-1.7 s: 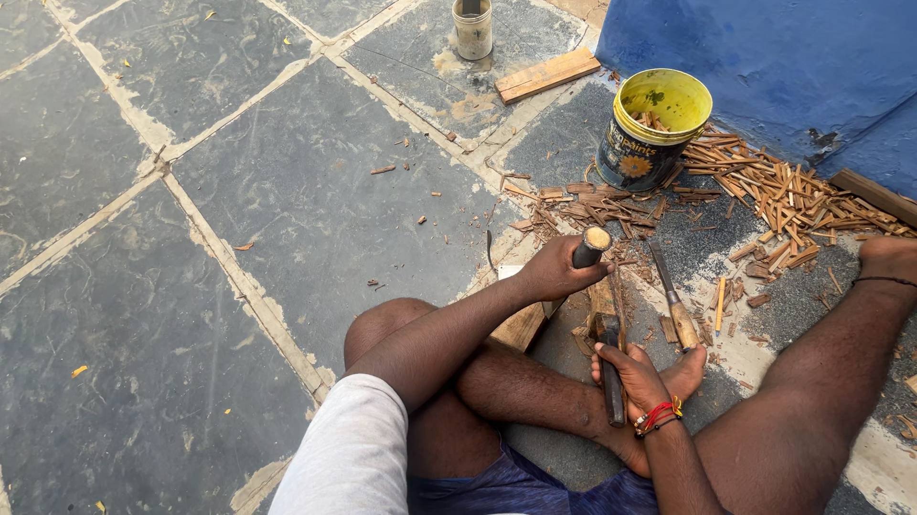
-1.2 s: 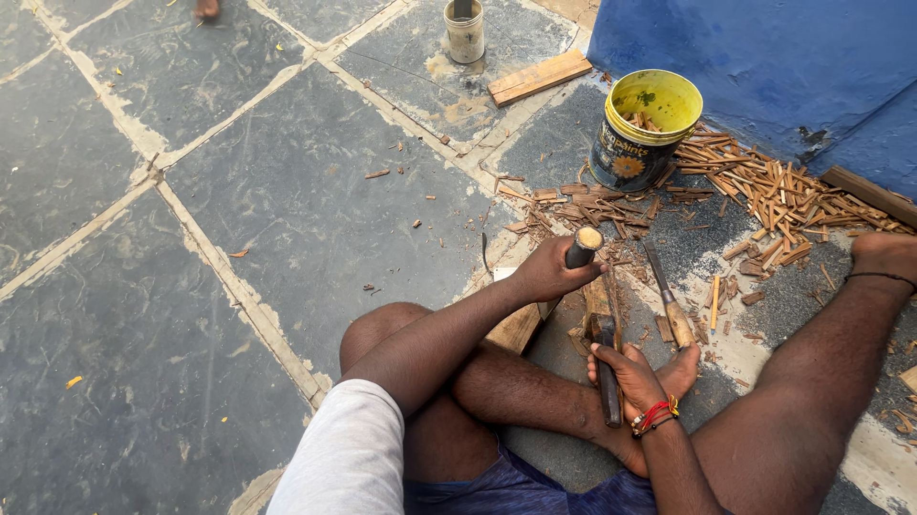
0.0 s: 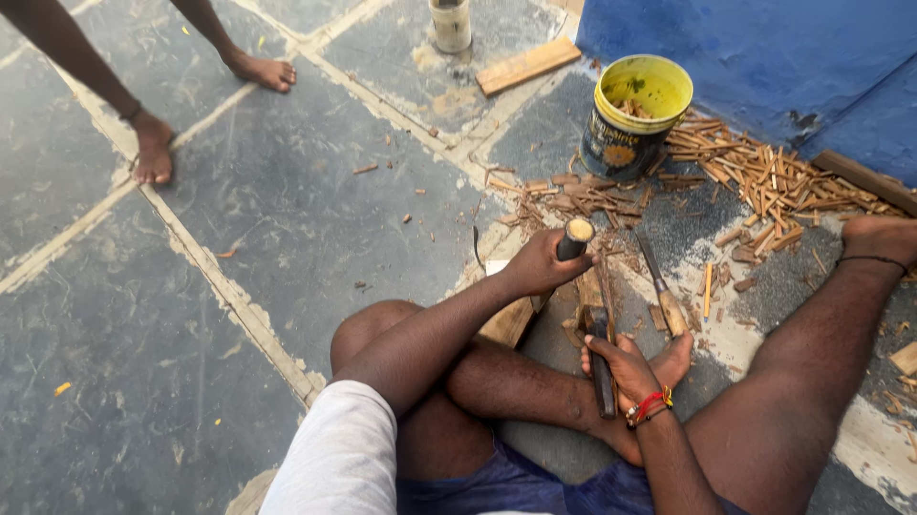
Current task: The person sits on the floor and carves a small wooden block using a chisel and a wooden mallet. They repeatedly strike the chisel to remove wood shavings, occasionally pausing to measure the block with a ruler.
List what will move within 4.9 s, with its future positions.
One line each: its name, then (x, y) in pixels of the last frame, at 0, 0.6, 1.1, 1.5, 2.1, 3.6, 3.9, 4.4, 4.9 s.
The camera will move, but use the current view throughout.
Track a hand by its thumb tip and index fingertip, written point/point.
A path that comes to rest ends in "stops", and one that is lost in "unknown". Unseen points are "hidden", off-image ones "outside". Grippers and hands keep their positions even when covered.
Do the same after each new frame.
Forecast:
wooden mallet: (595, 329) (595, 330) (601, 330) (599, 336) (600, 333) (593, 339) (593, 340) (596, 341) (733, 324)
wide chisel with dark handle: (569, 249) (567, 252) (564, 251) (568, 256) (543, 243) (547, 253) (544, 256) (550, 260) (572, 272)
left hand: (596, 260)/(573, 259) (594, 265)/(574, 260) (593, 264)/(572, 261) (596, 267)/(576, 265) (574, 247)/(552, 257) (578, 255)/(561, 262) (573, 253)/(558, 261) (576, 257)/(566, 263) (594, 273)/(583, 273)
right hand: (590, 334)/(591, 337) (589, 338)/(589, 338) (595, 338)/(598, 339) (593, 345)/(593, 345) (596, 347)/(598, 348) (593, 362)/(592, 357) (593, 363)/(591, 359) (590, 362)/(594, 361) (713, 320)/(722, 289)

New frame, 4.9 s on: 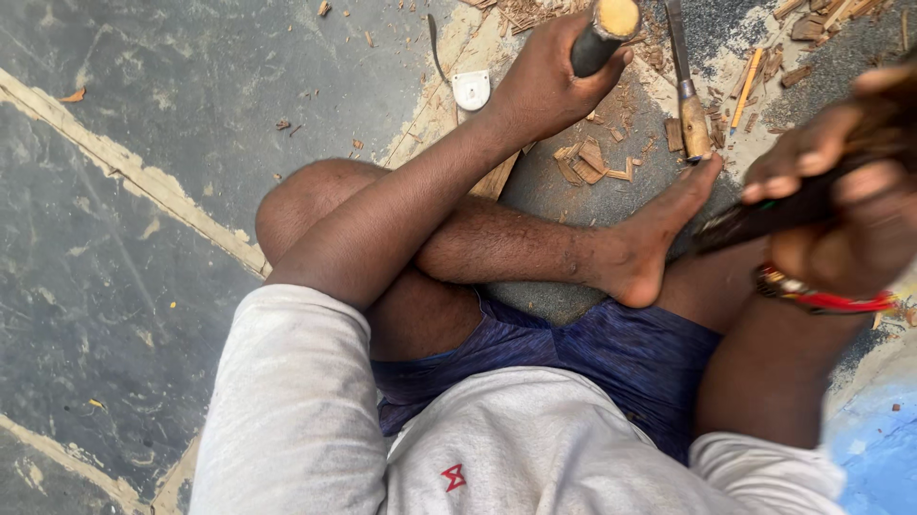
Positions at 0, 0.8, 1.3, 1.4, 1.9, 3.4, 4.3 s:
wooden mallet: (853, 164) (641, 107) (630, 67) (625, 70) (604, 51) stops
wide chisel with dark handle: (590, 54) outside outside outside (635, 167) (638, 31) (651, 46)
small white tape measure: (471, 90) (471, 90) (471, 90) (471, 90) (471, 90) (459, 63) (495, 67)
left hand: (629, 56)/(608, 55) outside outside outside (599, 148)/(631, 155) (447, 93)/(453, 37) (490, 75)/(497, 51)
right hand: (828, 169)/(860, 99) (612, 169)/(614, 161) (616, 160)/(640, 114) (611, 161)/(631, 116) (636, 133)/(631, 108) (630, 91)/(648, 42) (592, 81)/(593, 59)

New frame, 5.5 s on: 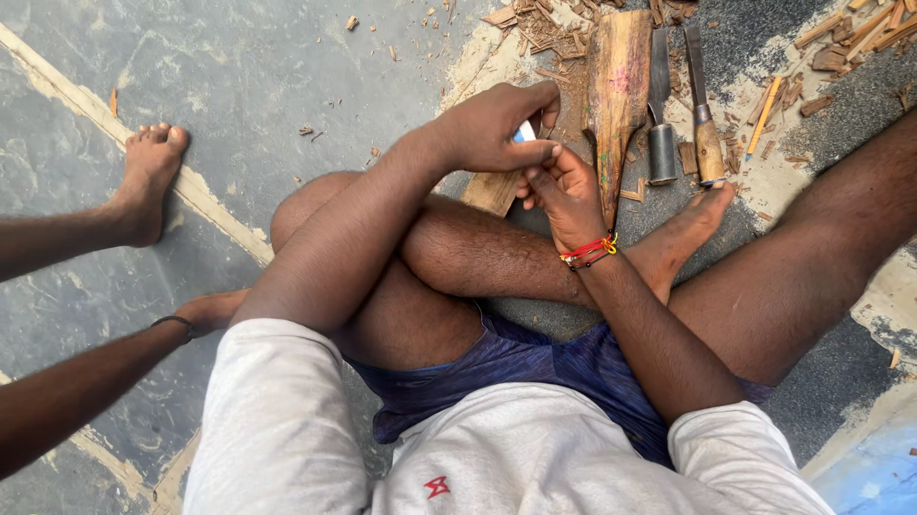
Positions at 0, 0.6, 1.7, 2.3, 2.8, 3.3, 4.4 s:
small white tape measure: (524, 134) (489, 111) (537, 96) (534, 109) stops
left hand: (555, 155)/(542, 125) (503, 102)/(500, 99) (533, 83)/(538, 88) (527, 95)/(528, 96) (533, 81)/(526, 84) (533, 85)/(525, 85) (525, 86)/(519, 82)
right hand: (529, 166)/(525, 158) (535, 203)/(541, 217) (552, 178)/(551, 183) (543, 184)/(547, 186) stops

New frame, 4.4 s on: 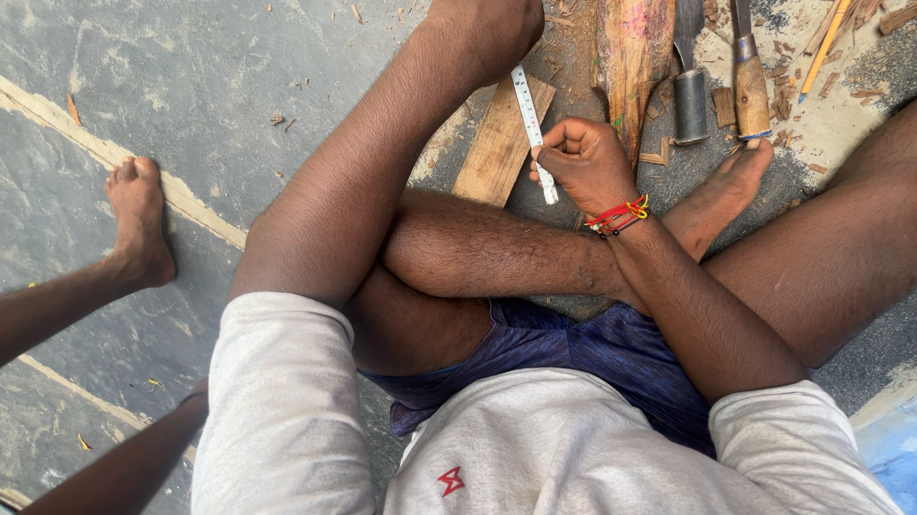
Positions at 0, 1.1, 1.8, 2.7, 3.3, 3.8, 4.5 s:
small white tape measure: (514, 61) (515, 63) (518, 60) (524, 68) (532, 34) (534, 32) (529, 27)
left hand: (507, 28)/(499, 24) (500, 45)/(504, 33) (512, 40)/(511, 37) (518, 40)/(524, 45) (532, 26)/(524, 27) (536, 17)/(529, 19) (533, 28)/(522, 14)
right hand: (537, 151)/(541, 152) (534, 152)/(539, 154) (537, 150)/(543, 153) (543, 157)/(547, 160) (551, 138)/(553, 140) (548, 117)/(553, 122) (547, 117)/(552, 124)

